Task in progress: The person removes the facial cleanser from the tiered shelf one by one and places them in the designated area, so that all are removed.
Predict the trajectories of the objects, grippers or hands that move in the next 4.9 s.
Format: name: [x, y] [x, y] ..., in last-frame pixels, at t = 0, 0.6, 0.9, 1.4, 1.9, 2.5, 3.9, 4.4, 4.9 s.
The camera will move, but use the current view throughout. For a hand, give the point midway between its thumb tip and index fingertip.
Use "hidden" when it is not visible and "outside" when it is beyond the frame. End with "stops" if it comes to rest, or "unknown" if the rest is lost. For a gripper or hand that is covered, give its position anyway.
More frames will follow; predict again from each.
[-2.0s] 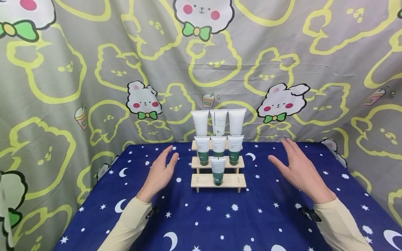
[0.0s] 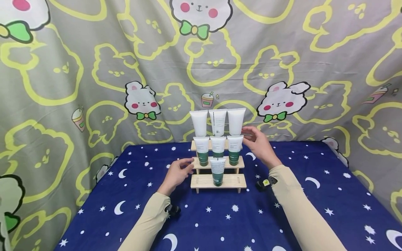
white cleanser tube with green cap: [236, 125] [236, 126] [236, 126] [241, 126] [251, 128] [260, 138] [264, 161] [263, 165] [261, 169]
right hand: [242, 133] [241, 131] [241, 130] [245, 130] [255, 132] [266, 138] [269, 159] [267, 164] [266, 168]

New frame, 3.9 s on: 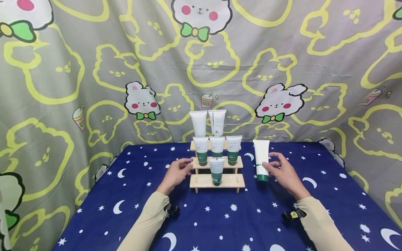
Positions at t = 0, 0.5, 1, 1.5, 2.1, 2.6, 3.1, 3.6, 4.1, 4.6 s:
white cleanser tube with green cap: [262, 160] [261, 164] [259, 169] [259, 171] stops
right hand: [267, 159] [265, 163] [264, 168] [263, 169] [264, 170] [264, 171] [263, 173] [264, 174] [264, 174] [263, 162]

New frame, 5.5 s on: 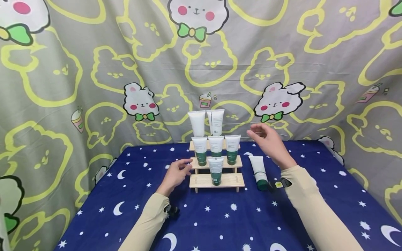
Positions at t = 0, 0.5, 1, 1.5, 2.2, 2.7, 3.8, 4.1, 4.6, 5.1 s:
white printed cleanser tube with green cap: [215, 125] [215, 125] [215, 125] [215, 125] [215, 125] [215, 126] [228, 123] [234, 121] [243, 120] [251, 126]
right hand: [250, 130] [240, 126] [232, 120] [227, 120] [222, 120] [219, 121] [231, 113] [238, 113] [247, 113] [256, 120]

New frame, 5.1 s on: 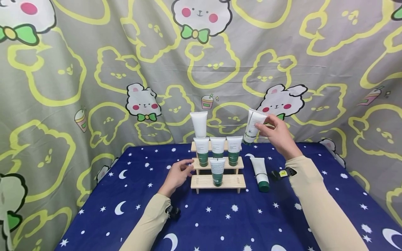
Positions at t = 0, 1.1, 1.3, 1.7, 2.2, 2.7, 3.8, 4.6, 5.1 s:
white printed cleanser tube with green cap: [253, 127] [270, 150] [271, 152] [276, 160] [279, 166] [278, 169] [275, 175] [267, 174] [268, 175]
right hand: [258, 121] [278, 139] [279, 142] [283, 148] [285, 154] [283, 157] [279, 167] [271, 169] [273, 169]

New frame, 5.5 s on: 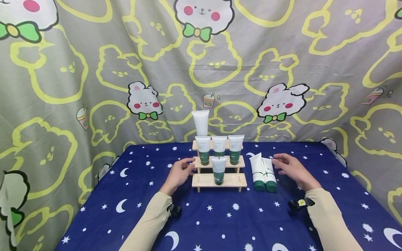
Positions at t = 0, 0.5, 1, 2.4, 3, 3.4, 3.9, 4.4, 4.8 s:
white cleanser tube with green cap: [202, 126] [202, 126] [202, 126] [202, 126] [202, 126] [201, 126] [202, 127] [210, 123] [221, 119]
right hand: [274, 159] [272, 147] [259, 134] [217, 113] [208, 114] [206, 116] [207, 118] [215, 111] [227, 107]

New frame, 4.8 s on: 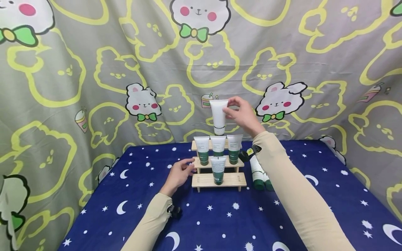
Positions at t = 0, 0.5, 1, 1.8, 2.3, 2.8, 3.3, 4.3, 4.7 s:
white cleanser tube with green cap: [219, 119] [236, 118] [252, 120] [273, 138] [280, 150] [284, 161] [284, 169] [280, 174] [280, 176]
right hand: [225, 107] [244, 104] [260, 105] [284, 121] [290, 133] [293, 144] [293, 153] [286, 161] [284, 165]

